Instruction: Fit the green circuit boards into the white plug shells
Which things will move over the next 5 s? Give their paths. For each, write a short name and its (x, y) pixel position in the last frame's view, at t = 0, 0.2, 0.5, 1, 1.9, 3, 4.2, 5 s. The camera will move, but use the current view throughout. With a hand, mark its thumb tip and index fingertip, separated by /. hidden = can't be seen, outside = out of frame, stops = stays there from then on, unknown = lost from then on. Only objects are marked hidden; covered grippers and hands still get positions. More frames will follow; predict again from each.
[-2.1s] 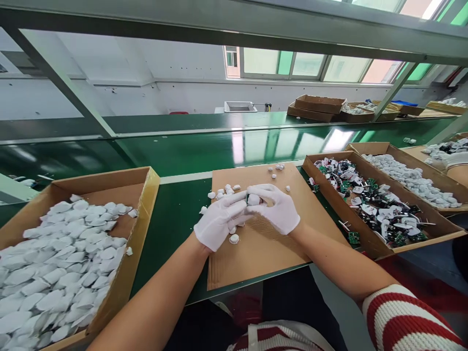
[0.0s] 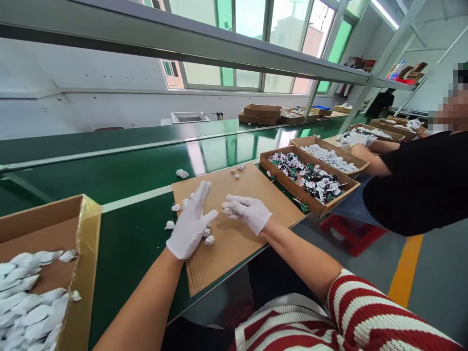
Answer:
green circuit board with wired prongs: hidden hidden hidden (213, 214) (197, 207) (189, 197) (212, 203) (194, 196)
left hand: (218, 211)/(208, 182) (217, 210)/(210, 185) (218, 210)/(213, 189) (222, 207)/(218, 202) (200, 190)/(202, 201) (201, 197)/(188, 191) (210, 200)/(208, 197) (201, 196)/(191, 190)
right hand: (229, 204)/(224, 202) (272, 201)/(268, 196) (295, 202)/(295, 202) (206, 202)/(210, 211) (212, 193)/(214, 197) (211, 189)/(204, 197) (209, 191)/(210, 199) (211, 188)/(215, 184)

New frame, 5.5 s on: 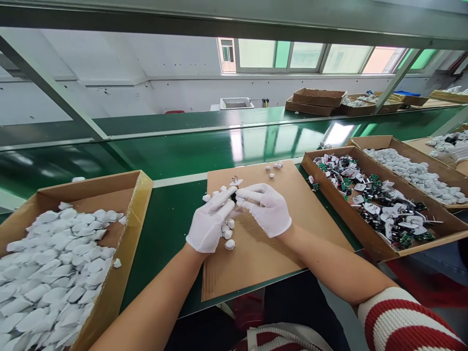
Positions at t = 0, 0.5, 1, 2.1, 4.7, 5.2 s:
green circuit board with wired prongs: (234, 195) (234, 199) (236, 197) (237, 211) stops
left hand: (239, 202)/(234, 189) (236, 199)/(236, 190) (243, 202)/(236, 194) (238, 203)/(240, 210) (242, 211)/(243, 204) (234, 201)/(238, 206)
right hand: (238, 202)/(231, 196) (240, 199)/(232, 192) (242, 199)/(232, 196) (242, 206)/(227, 205) (235, 216)/(218, 203) (231, 213)/(227, 203)

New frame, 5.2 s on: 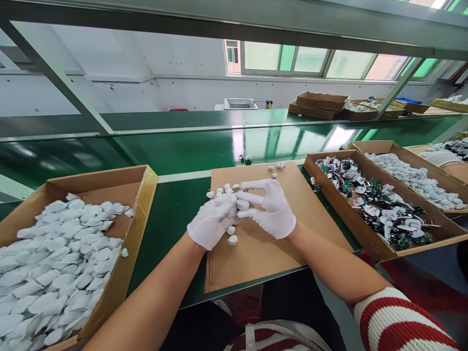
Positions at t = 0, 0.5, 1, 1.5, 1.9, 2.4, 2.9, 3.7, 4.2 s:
green circuit board with wired prongs: (238, 206) (238, 204) (238, 202) (241, 207) (239, 201) (242, 194) (243, 198) (244, 205) (243, 206)
left hand: (240, 197)/(243, 203) (246, 202)/(244, 205) (237, 193)/(238, 200) (245, 201)/(240, 209) (244, 197)/(244, 190) (248, 207)/(242, 188) (248, 202)/(244, 191) (248, 200)/(249, 204) (246, 202)/(251, 200)
right hand: (236, 208)/(232, 199) (238, 204)/(233, 196) (233, 209)/(233, 193) (233, 208)/(234, 204) (233, 209)/(234, 188) (241, 202)/(243, 196) (243, 205)/(246, 197) (243, 215)/(238, 191) (240, 207)/(235, 197)

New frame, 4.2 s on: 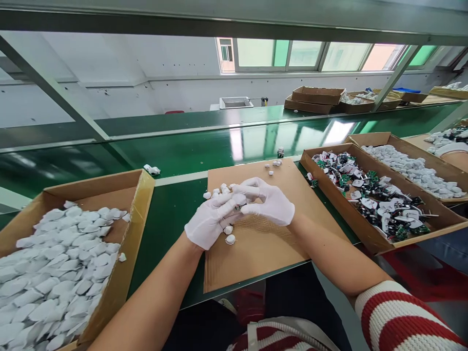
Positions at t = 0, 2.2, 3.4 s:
left hand: (241, 201)/(246, 198) (234, 193)/(242, 193) (237, 195)/(238, 199)
right hand: (235, 206)/(230, 197) (228, 207)/(227, 199) (238, 197)/(230, 202)

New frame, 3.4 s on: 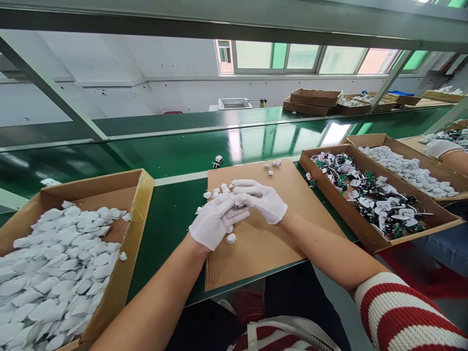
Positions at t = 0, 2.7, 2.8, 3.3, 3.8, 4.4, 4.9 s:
green circuit board with wired prongs: (240, 204) (240, 201) (239, 199) (239, 204) (237, 204) (239, 198) (236, 193)
white plug shell: (240, 200) (237, 201) (236, 199) (239, 203) (235, 204) (239, 195) (235, 190)
left hand: (238, 194)/(240, 198) (237, 193)/(239, 202) (239, 195)/(240, 201) (239, 197)/(242, 195) (239, 193)/(239, 202) (239, 198)/(244, 193) (237, 193)/(238, 187)

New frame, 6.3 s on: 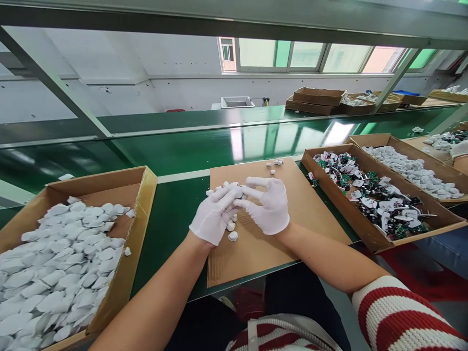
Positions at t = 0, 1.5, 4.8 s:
green circuit board with wired prongs: (239, 194) (240, 193) (199, 161)
white plug shell: (237, 192) (238, 190) (193, 160)
left hand: (242, 189)/(241, 186) (238, 190)/(242, 187) (235, 200)/(233, 190)
right hand: (235, 199)/(238, 192) (235, 204)/(233, 185) (233, 172)/(233, 173)

